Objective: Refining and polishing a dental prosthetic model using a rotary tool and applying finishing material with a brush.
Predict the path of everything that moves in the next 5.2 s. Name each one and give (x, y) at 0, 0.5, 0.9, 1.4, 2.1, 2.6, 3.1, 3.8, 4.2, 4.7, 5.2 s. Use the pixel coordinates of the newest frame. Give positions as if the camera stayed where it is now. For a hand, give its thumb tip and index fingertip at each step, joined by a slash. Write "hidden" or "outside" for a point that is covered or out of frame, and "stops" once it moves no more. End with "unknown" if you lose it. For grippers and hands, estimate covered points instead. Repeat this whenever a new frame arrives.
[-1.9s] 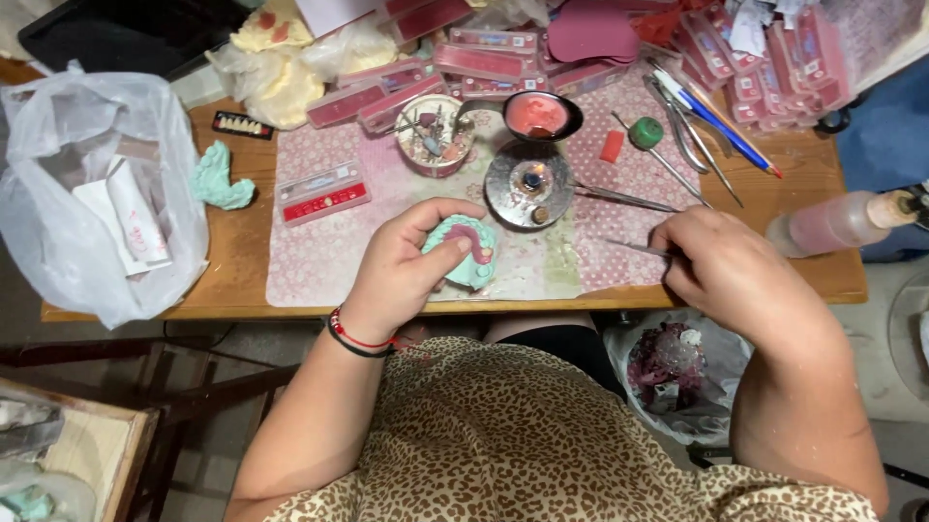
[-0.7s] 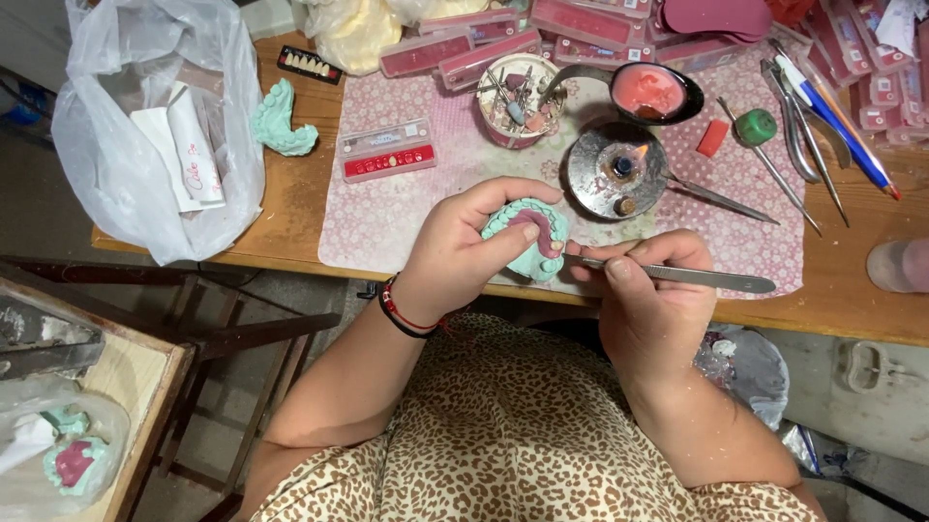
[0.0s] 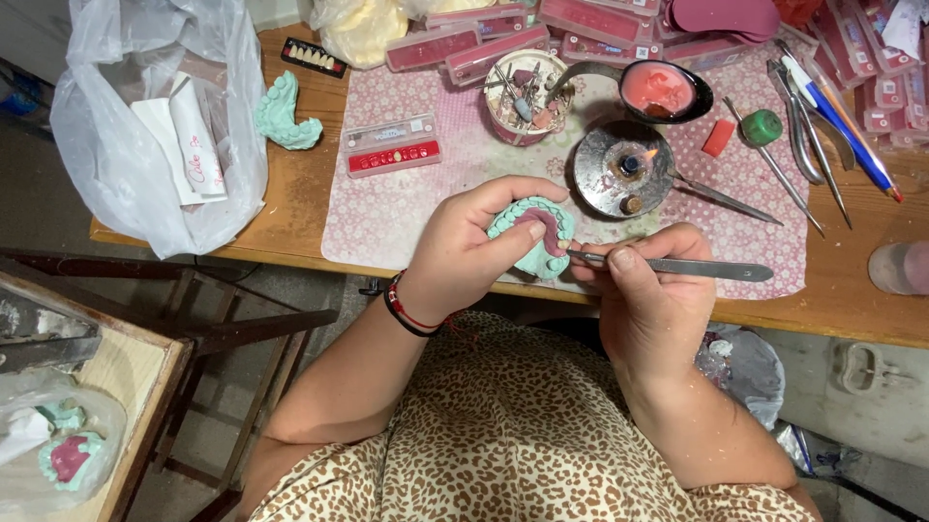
flat-handled metal scalpel: (671, 265) (669, 266) (671, 266) (666, 262) (663, 262) (661, 267) (662, 270) (657, 282) (651, 288) (652, 278) (884, 357)
right hand: (618, 255)/(640, 254) (614, 254)/(639, 255) (617, 255)/(641, 255) (621, 254)/(643, 253) (615, 254)/(636, 254) (608, 256)/(630, 258) (601, 258)/(625, 262) (592, 263)/(620, 268) (582, 269)/(612, 274) (586, 268)/(614, 268) (812, 346)/(839, 339)

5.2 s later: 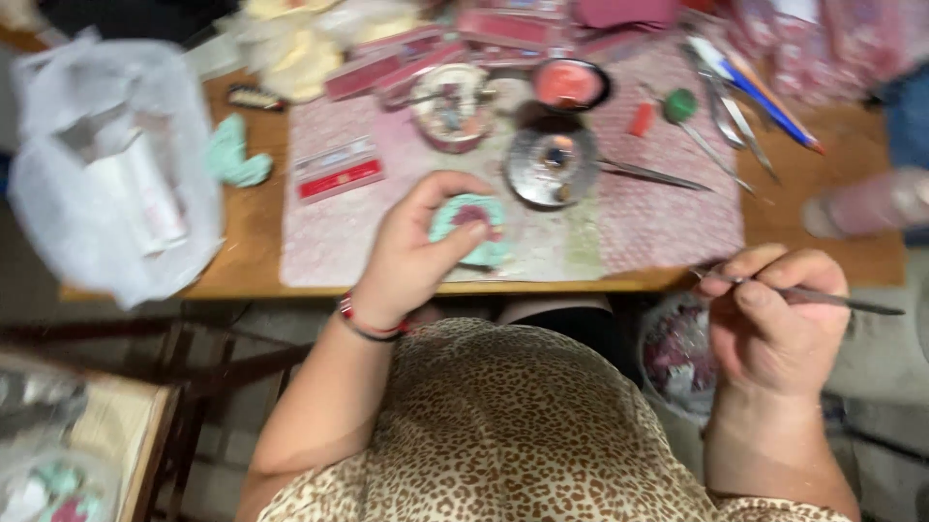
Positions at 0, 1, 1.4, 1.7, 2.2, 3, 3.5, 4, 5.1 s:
green dental cast with pink wax plate: (470, 229) (446, 210) (444, 207) (461, 207) stops
flat-handled metal scalpel: (798, 294) (712, 293) (804, 170) (746, 183) (744, 164) (742, 137) stops
red and clear denture tooth holder: (338, 170) (338, 170) (338, 170) (338, 170) (335, 171) (342, 218) (343, 218) (338, 230) hidden
left hand: (486, 225)/(484, 192) (458, 223)/(465, 187) (444, 225)/(430, 180) (420, 262)/(408, 232) (307, 185)/(313, 171) (321, 215)/(321, 216) (323, 246)/(323, 239) (330, 264)/(317, 255) (415, 435)/(404, 433)
right hand: (742, 296)/(766, 286) (757, 285)/(764, 244) (751, 191)/(746, 165) (738, 195)/(735, 126) (721, 177)/(706, 178) (343, 302)/(336, 234) (344, 298)/(338, 234) (342, 304)/(339, 243) (562, 408)/(561, 401)

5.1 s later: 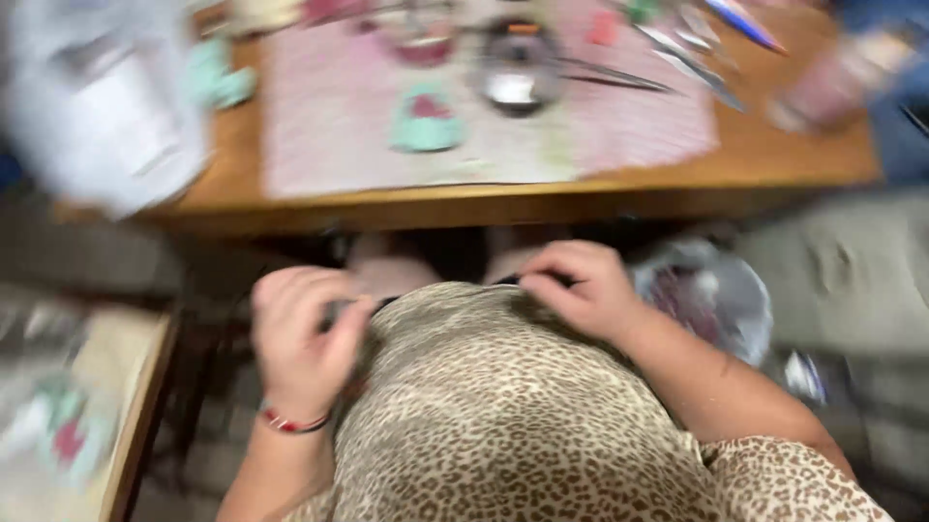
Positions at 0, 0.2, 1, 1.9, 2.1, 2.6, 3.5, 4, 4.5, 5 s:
corded rotary handpiece: outside outside outside outside outside outside (117, 483) (156, 454) (167, 444) (163, 446)
left hand: (373, 295)/(362, 296) (333, 369)/(337, 362) outside outside outside outside outside outside outside (86, 521)/outside
right hand: (524, 281)/(523, 276) (355, 359)/(349, 357) outside outside outside outside outside/(106, 512) (126, 515)/(179, 453) (138, 503)/(184, 447) (134, 506)/(182, 449)

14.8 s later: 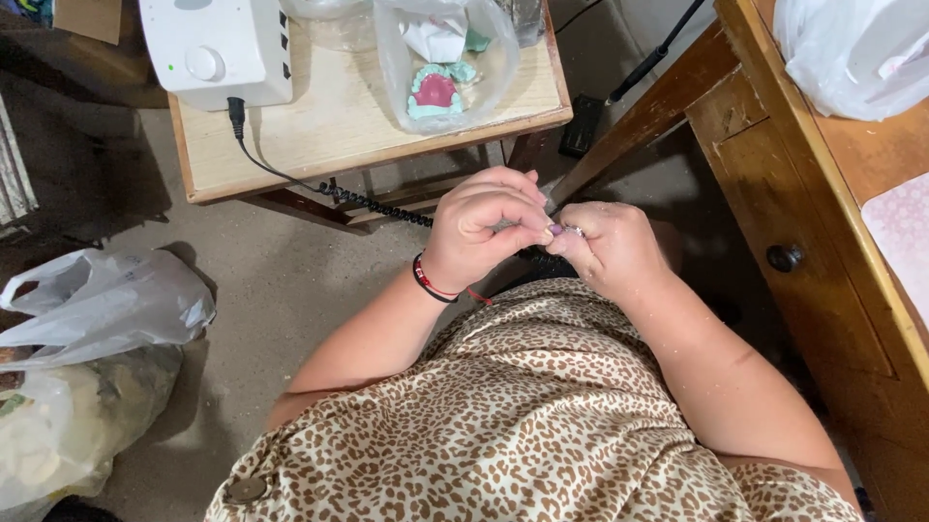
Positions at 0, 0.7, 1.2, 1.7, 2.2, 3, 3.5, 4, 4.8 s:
small artificial tooth: (549, 231) (545, 228) (548, 227) (547, 227) (545, 225) (561, 212) (554, 214) (548, 227) (557, 259)
corded rotary handpiece: (575, 231) (574, 230) (573, 230) (573, 229) (578, 226) (615, 223) (602, 262) (609, 255) (584, 250)
left hand: (554, 232)/(547, 229) (547, 223)/(538, 229) (553, 233)/(548, 228) (551, 226)/(544, 230) (546, 217)/(536, 221) (560, 219)/(558, 210) (559, 222)/(541, 203) (557, 232)/(532, 221) (567, 253)/(533, 245)
right hand: (546, 236)/(570, 244) (544, 234)/(570, 237) (546, 234)/(568, 245) (546, 232)/(570, 240) (550, 229)/(572, 232) (557, 215)/(561, 205) (570, 226)/(554, 206) (562, 242)/(554, 220) (544, 278)/(580, 258)

